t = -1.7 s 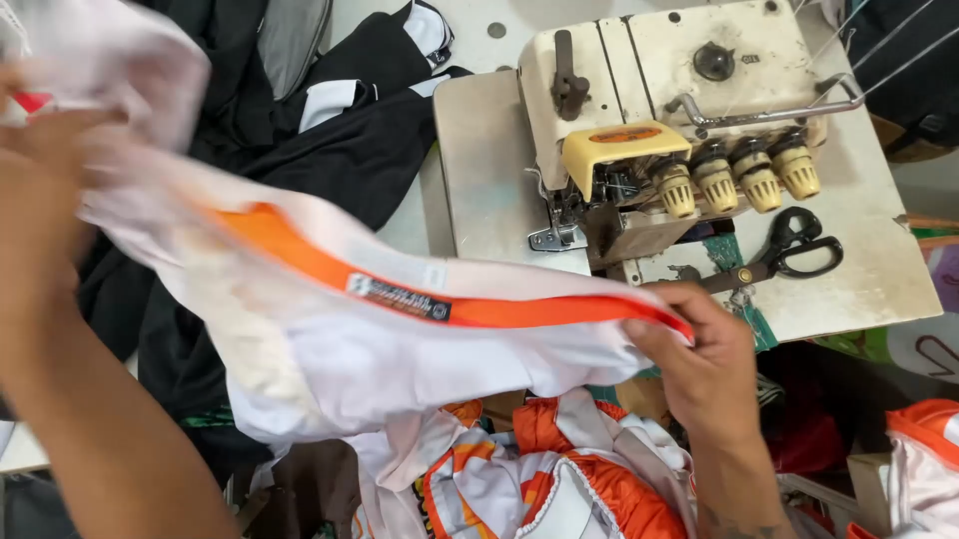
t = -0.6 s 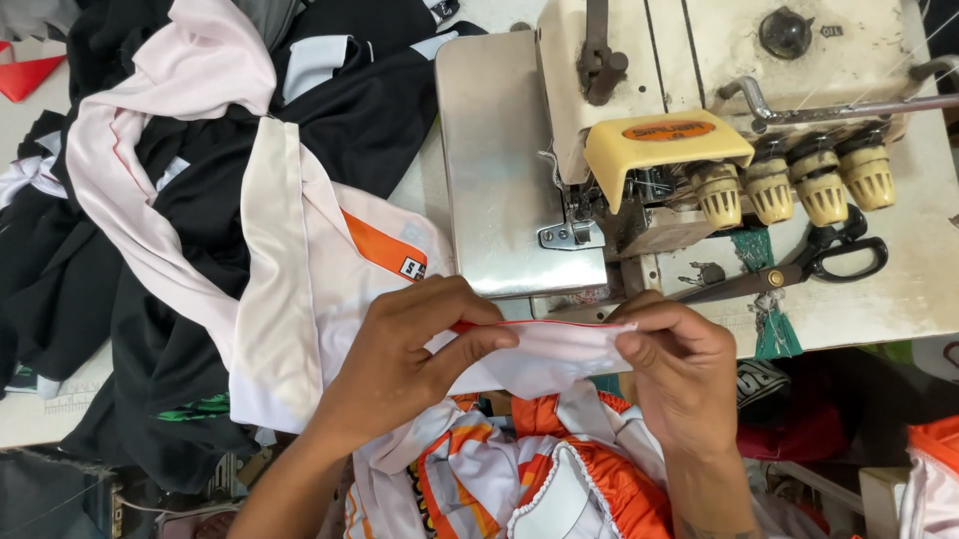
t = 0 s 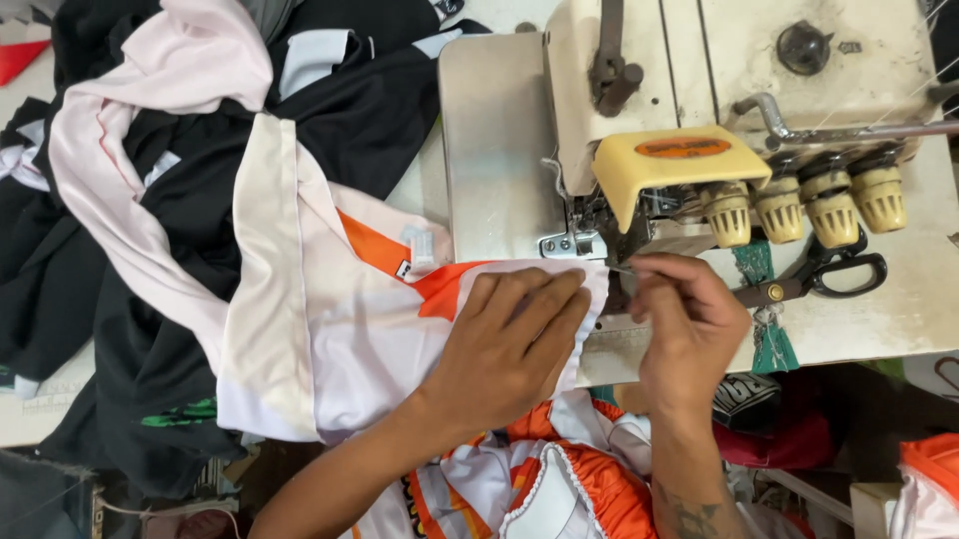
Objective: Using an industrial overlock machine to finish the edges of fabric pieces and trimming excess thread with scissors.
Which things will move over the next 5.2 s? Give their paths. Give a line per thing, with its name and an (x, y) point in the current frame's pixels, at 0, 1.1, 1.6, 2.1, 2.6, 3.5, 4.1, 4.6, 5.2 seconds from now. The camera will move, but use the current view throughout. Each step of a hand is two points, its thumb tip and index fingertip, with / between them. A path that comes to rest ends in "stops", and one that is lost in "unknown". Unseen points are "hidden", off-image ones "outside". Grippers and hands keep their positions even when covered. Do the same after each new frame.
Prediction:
white jersey with orange trim: (357, 314) (364, 301) (359, 309) (354, 312) (361, 308) (420, 283) (367, 314) (318, 338) (348, 350)
black-handled scissors: (776, 292) (776, 292) (776, 292) (776, 292) (776, 292) (776, 292) (775, 292) (774, 386) (618, 399)
left hand: (574, 318)/(583, 294) (587, 280)/(579, 259) (586, 295)/(578, 281) (587, 294)/(572, 262) (582, 277)/(566, 213) (519, 55)/(518, 26) (440, 150)/(443, 122) (438, 382)/(419, 393) (477, 420)/(466, 446)
right hand: (648, 279)/(637, 260) (609, 255)/(633, 237) (584, 367)/(587, 371) (586, 372)/(585, 368) (576, 373)/(577, 367) (565, 371)/(566, 348) (731, 310)/(720, 286) (755, 410)/(722, 427) (574, 415)/(609, 392)

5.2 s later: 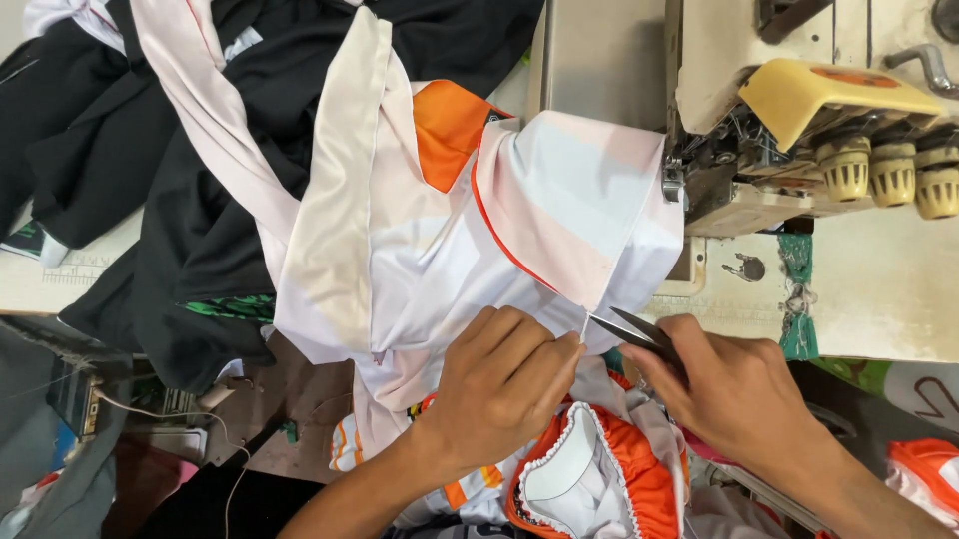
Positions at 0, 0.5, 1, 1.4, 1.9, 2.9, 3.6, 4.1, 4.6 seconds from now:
white jersey with orange trim: (450, 247) (467, 241) (439, 209) (436, 196) (452, 177) (518, 168) (473, 148) (467, 181) (455, 186)
black-handled scissors: (671, 350) (729, 304) (779, 264) stops
left hand: (573, 332)/(558, 355) (422, 282)/(351, 248) (162, 68)/(124, 38) (688, 256)/(685, 241) (679, 151)/(684, 98) (547, 191)/(554, 148) (677, 138)/(686, 84) (658, 187)/(671, 175) (643, 287)/(635, 278)
right hand: (633, 357)/(671, 340) (705, 304)/(707, 305) (693, 289)/(711, 261) (635, 328)/(627, 327) (630, 322)/(631, 312) (635, 306)/(633, 318) (658, 285)/(648, 283) (624, 321)/(664, 291) (728, 329)/(743, 308)

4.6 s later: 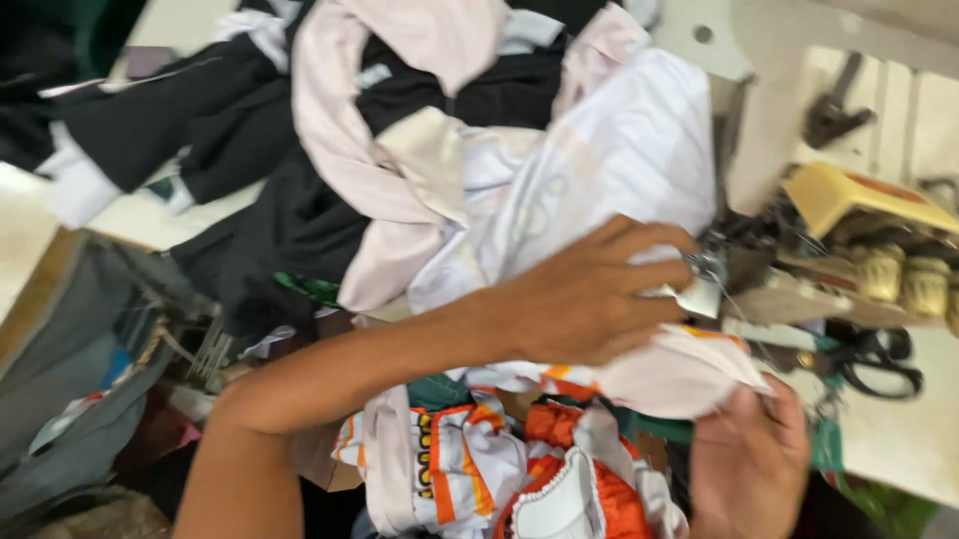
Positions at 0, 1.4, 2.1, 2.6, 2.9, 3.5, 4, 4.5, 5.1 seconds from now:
white jersey with orange trim: (517, 210) (565, 192) (563, 198) (558, 231) (558, 233) (549, 213) (558, 204) (569, 188) (541, 196)
left hand: (667, 321)/(660, 313) (723, 276)/(725, 257) (719, 292)/(717, 251) (718, 184)/(722, 148) (701, 95)/(695, 92) (612, 277)/(643, 198) (714, 296)/(697, 286) (690, 242)/(714, 230) (695, 273)/(707, 263)
right hand: (745, 394)/(762, 378) (721, 301)/(734, 297) (668, 373)/(646, 384) (685, 343)/(678, 327) (696, 348)/(714, 332) (701, 373)/(686, 323) (666, 361)/(665, 339) (697, 334)/(704, 310) (667, 352)/(703, 329)

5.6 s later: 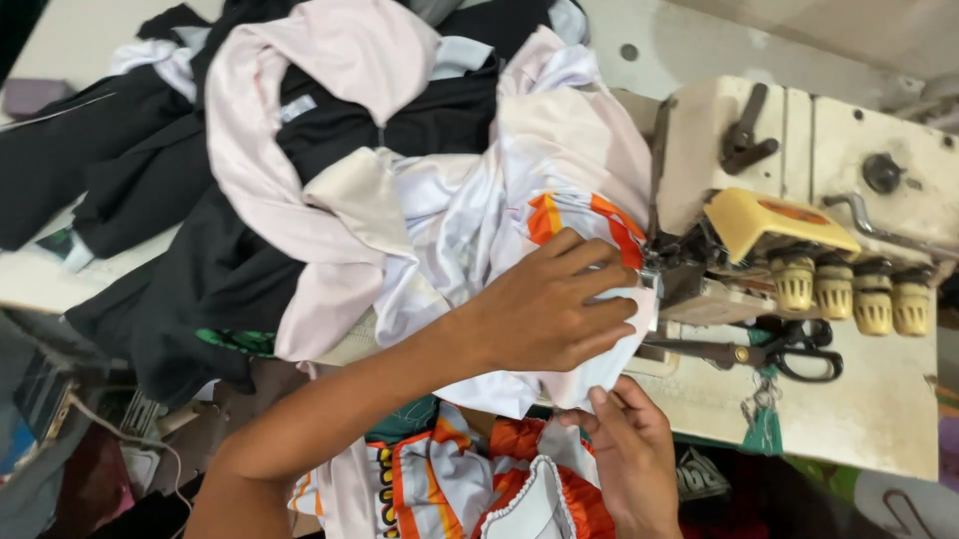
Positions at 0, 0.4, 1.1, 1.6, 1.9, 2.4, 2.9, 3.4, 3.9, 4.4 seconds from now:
white jersey with orange trim: (472, 232) (504, 226) (494, 241) (488, 240) (491, 251) (518, 290) (501, 271) (519, 258) (538, 244) (545, 238)
left hand: (634, 322)/(620, 308) (643, 303)/(642, 280) (609, 167)/(598, 144) (526, 446)/(502, 448) (646, 462)/(630, 452) (633, 242)/(618, 225) (581, 314)/(574, 260) (636, 323)/(627, 313) (657, 341)/(662, 322) (652, 279)/(655, 276)
right hand: (599, 389)/(586, 374) (610, 398)/(592, 394) (628, 356)/(627, 336) (635, 366)/(637, 340) (611, 389)/(623, 368) (629, 378)/(630, 356) (594, 384)/(598, 377) (632, 376)/(622, 350) (671, 353)/(668, 343) (670, 299)/(684, 291)

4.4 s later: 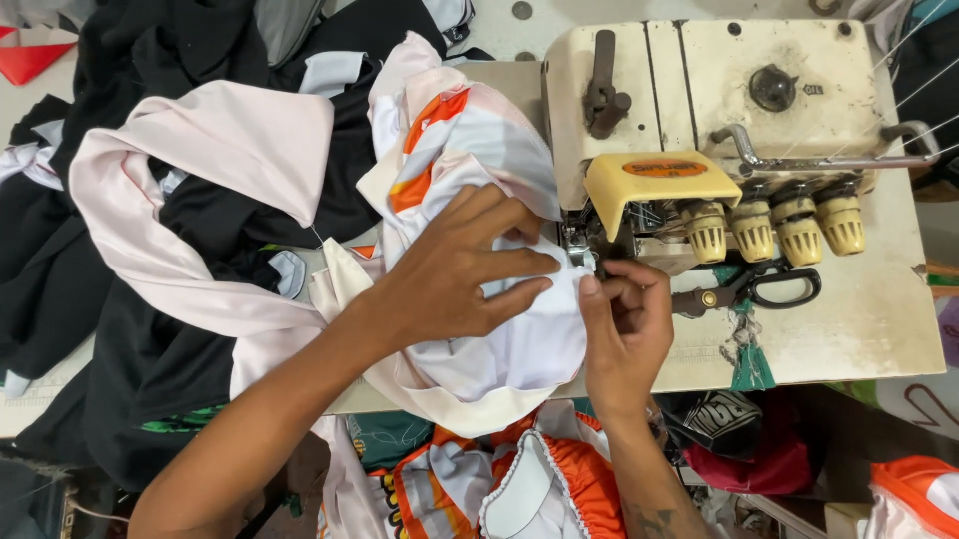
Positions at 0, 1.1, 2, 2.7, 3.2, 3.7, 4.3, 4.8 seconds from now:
white jersey with orange trim: (442, 255) (419, 329) (443, 306) (432, 315) (452, 338) (425, 338) (411, 324) (433, 309)
left hand: (552, 274)/(555, 270) outside (557, 277)/(540, 228) (374, 333)/(342, 346) (460, 378)/(413, 330) (341, 324)/(319, 244) (560, 302)/(543, 255) (504, 127)/(504, 81)
right hand: (591, 282)/(609, 267) (555, 380)/(561, 374) (564, 387)/(562, 380) (542, 422)/(543, 416) (588, 436)/(571, 402) (542, 436)/(538, 424) (558, 418)/(557, 416) (571, 365)/(570, 359)

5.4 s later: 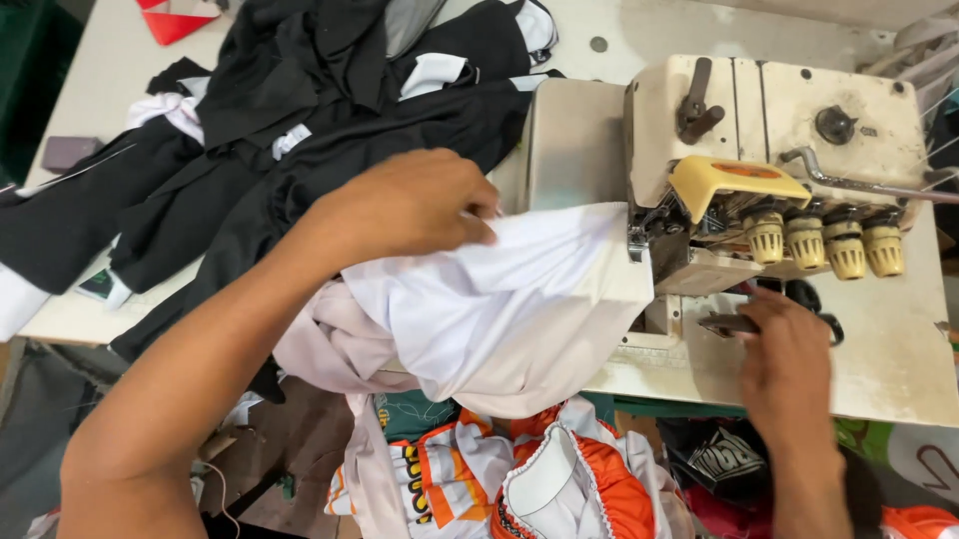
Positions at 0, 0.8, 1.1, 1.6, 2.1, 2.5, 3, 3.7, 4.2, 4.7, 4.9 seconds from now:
white jersey with orange trim: (472, 299) (455, 313) (458, 305) (459, 303) (456, 300) (435, 314) (434, 314) (453, 320) (442, 328) (440, 344) (444, 336)
black-handled scissors: (754, 323) (620, 424) (606, 426) (562, 405) (571, 410) (521, 451) (481, 451) (543, 451) (587, 462) (547, 462) (551, 456)
left hand: (488, 243)/(483, 234) (526, 386)/(519, 389) (534, 389)/(504, 414) (526, 398)/(506, 406) (453, 415)/(457, 404) (408, 408)/(409, 403) (425, 437)/(430, 433) (347, 365)/(325, 356) (402, 518)/(419, 455) (427, 399)/(401, 415) (479, 460)/(458, 440)
right hand: (751, 337)/(741, 313) (590, 422)/(610, 432) (577, 427)/(605, 414) (557, 420)/(562, 399) (568, 420)/(563, 383) (513, 457)/(509, 467) (458, 456)/(482, 460) (553, 437)/(532, 406) (628, 422)/(613, 413) (575, 413)/(584, 392) (586, 413)/(589, 388)

